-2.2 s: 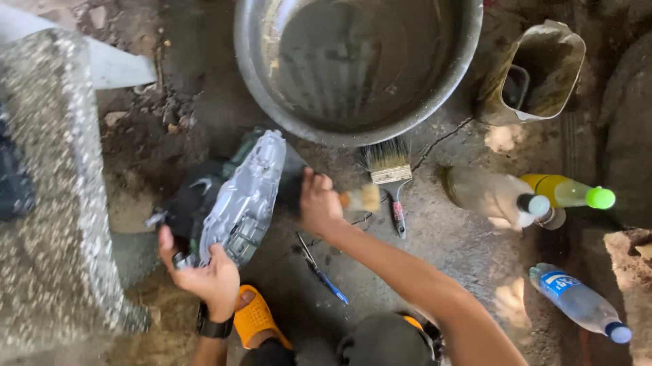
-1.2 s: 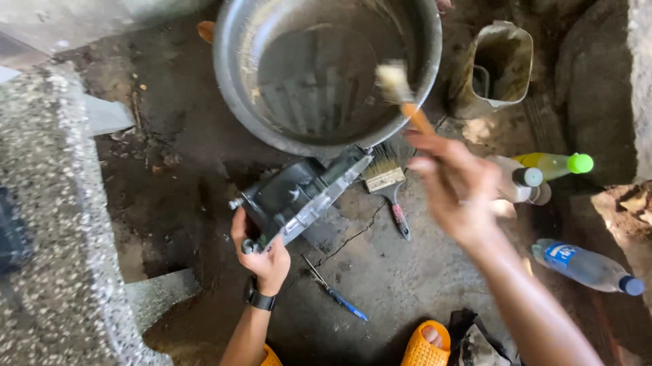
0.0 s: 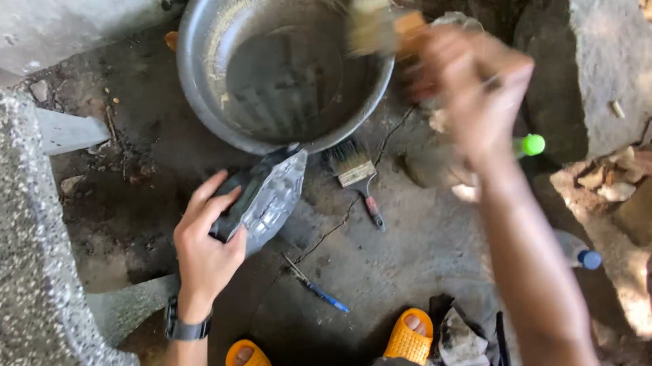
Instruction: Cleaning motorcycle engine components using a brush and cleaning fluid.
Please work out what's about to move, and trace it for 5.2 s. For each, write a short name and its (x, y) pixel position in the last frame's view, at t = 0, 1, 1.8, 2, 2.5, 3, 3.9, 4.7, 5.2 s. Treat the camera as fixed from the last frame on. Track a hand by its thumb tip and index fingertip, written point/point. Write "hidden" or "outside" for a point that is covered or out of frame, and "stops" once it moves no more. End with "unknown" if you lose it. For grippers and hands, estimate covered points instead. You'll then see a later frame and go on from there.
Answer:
silver and black engine cover: (260, 199) (255, 187) (258, 193) (260, 189) (259, 193) (260, 191) (259, 192) (267, 196) (239, 187)
small orange-handled brush with pale bristles: (413, 36) hidden (298, 176) (295, 176) (300, 176) (302, 174) (299, 170) (314, 171) (303, 187)
left hand: (239, 221)/(237, 189) (218, 204)/(213, 188) (232, 209)/(225, 180) (232, 209)/(227, 180) (237, 206)/(230, 180) (235, 206)/(229, 181) (236, 208)/(229, 182) (239, 205)/(235, 182) (189, 201)/(185, 173)

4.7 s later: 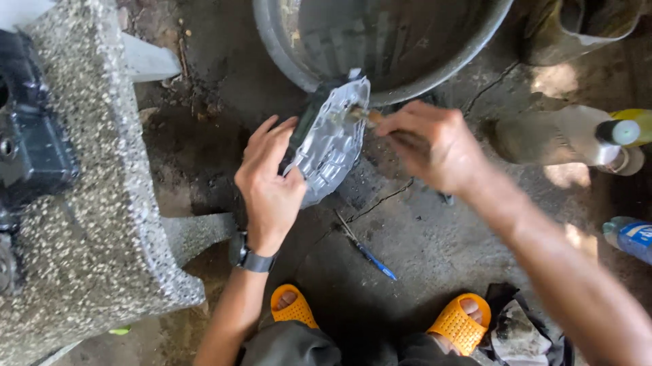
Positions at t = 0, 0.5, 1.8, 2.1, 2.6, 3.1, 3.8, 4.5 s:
silver and black engine cover: (326, 142) (295, 131) (298, 136) (290, 136) (294, 136) (291, 136) (293, 135) (298, 135)
small orange-handled brush with pale bristles: (381, 122) (365, 139) (358, 140) (361, 146) (360, 154) (367, 153) (356, 128) (356, 130)
left hand: (294, 149)/(293, 121) (243, 139)/(242, 107) (247, 145)/(248, 117) (238, 147)/(235, 113) (241, 145)/(240, 112) (242, 146)/(238, 114) (241, 151)/(239, 119) (243, 146)/(243, 117)
right hand: (392, 146)/(375, 139) (377, 157)/(377, 148) (361, 157)/(359, 150) (366, 163)/(364, 156) (364, 169)/(359, 160) (369, 167)/(366, 160) (360, 143)/(359, 136) (360, 147)/(358, 140)

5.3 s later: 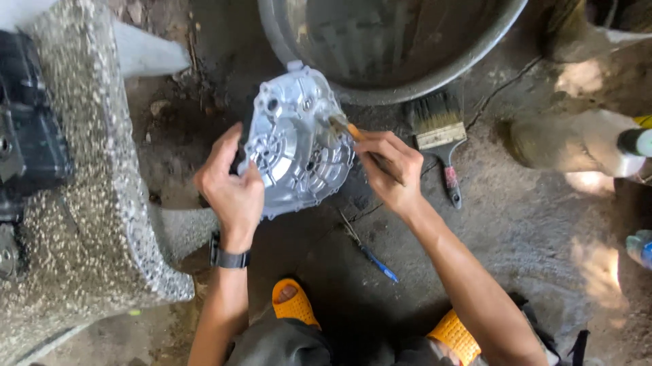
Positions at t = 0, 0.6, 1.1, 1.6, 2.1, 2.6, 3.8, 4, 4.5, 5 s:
silver and black engine cover: (298, 140) (294, 146) (268, 155) (269, 162) (273, 169) (286, 175) (290, 170) (292, 174) (293, 175) (287, 171)
small orange-handled brush with pale bristles: (359, 136) (358, 150) (398, 177) (356, 172) (375, 188) (360, 191) (355, 171) (350, 170) (351, 170) (376, 185)
left hand: (246, 155)/(242, 125) (249, 153)/(243, 128) (213, 165)/(208, 148) (213, 169)/(210, 155) (217, 178)/(213, 165) (231, 180)/(225, 167) (240, 183)/(232, 159) (242, 181)/(234, 158) (241, 186)/(235, 162) (234, 183)/(228, 167)
right hand: (362, 152)/(360, 147) (361, 162)/(357, 156) (393, 189)/(393, 181) (359, 192)/(354, 181) (376, 199)/(374, 191) (364, 216)/(364, 196) (358, 192)/(353, 179) (360, 190)/(355, 179) (362, 193)/(357, 183) (381, 210)/(377, 199)

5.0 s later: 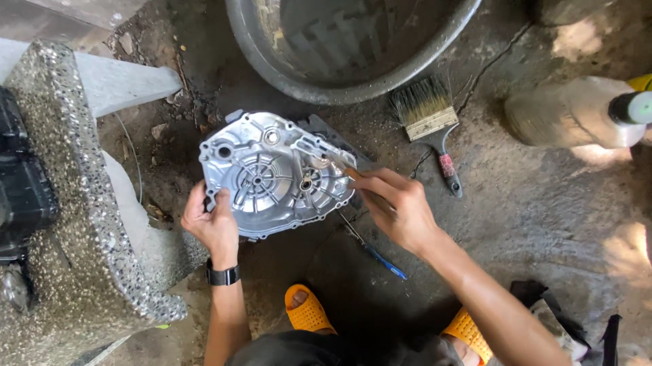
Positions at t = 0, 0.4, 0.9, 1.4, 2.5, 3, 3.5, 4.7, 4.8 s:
silver and black engine cover: (273, 174) (267, 183) (279, 174) (283, 178) (287, 178) (288, 176) (292, 177) (293, 177) (299, 165)
small orange-handled brush with pale bristles: (354, 175) (311, 164) (357, 164) (313, 159) (320, 141) (322, 149) (291, 175) (332, 146) (371, 141)
left hand: (224, 193)/(215, 178) (222, 196)/(214, 183) (229, 194)/(215, 172) (240, 199)/(226, 170) (249, 200)/(236, 174) (251, 197)/(239, 170) (254, 195)/(243, 168) (250, 188)/(239, 165) (246, 190)/(238, 164)
right hand: (363, 199)/(355, 188) (332, 188)/(322, 176) (360, 182)/(353, 173) (348, 177)/(318, 164) (344, 169)/(325, 162) (347, 170)/(331, 161) (312, 204)/(293, 195) (354, 163)/(339, 152) (381, 166)/(377, 157)

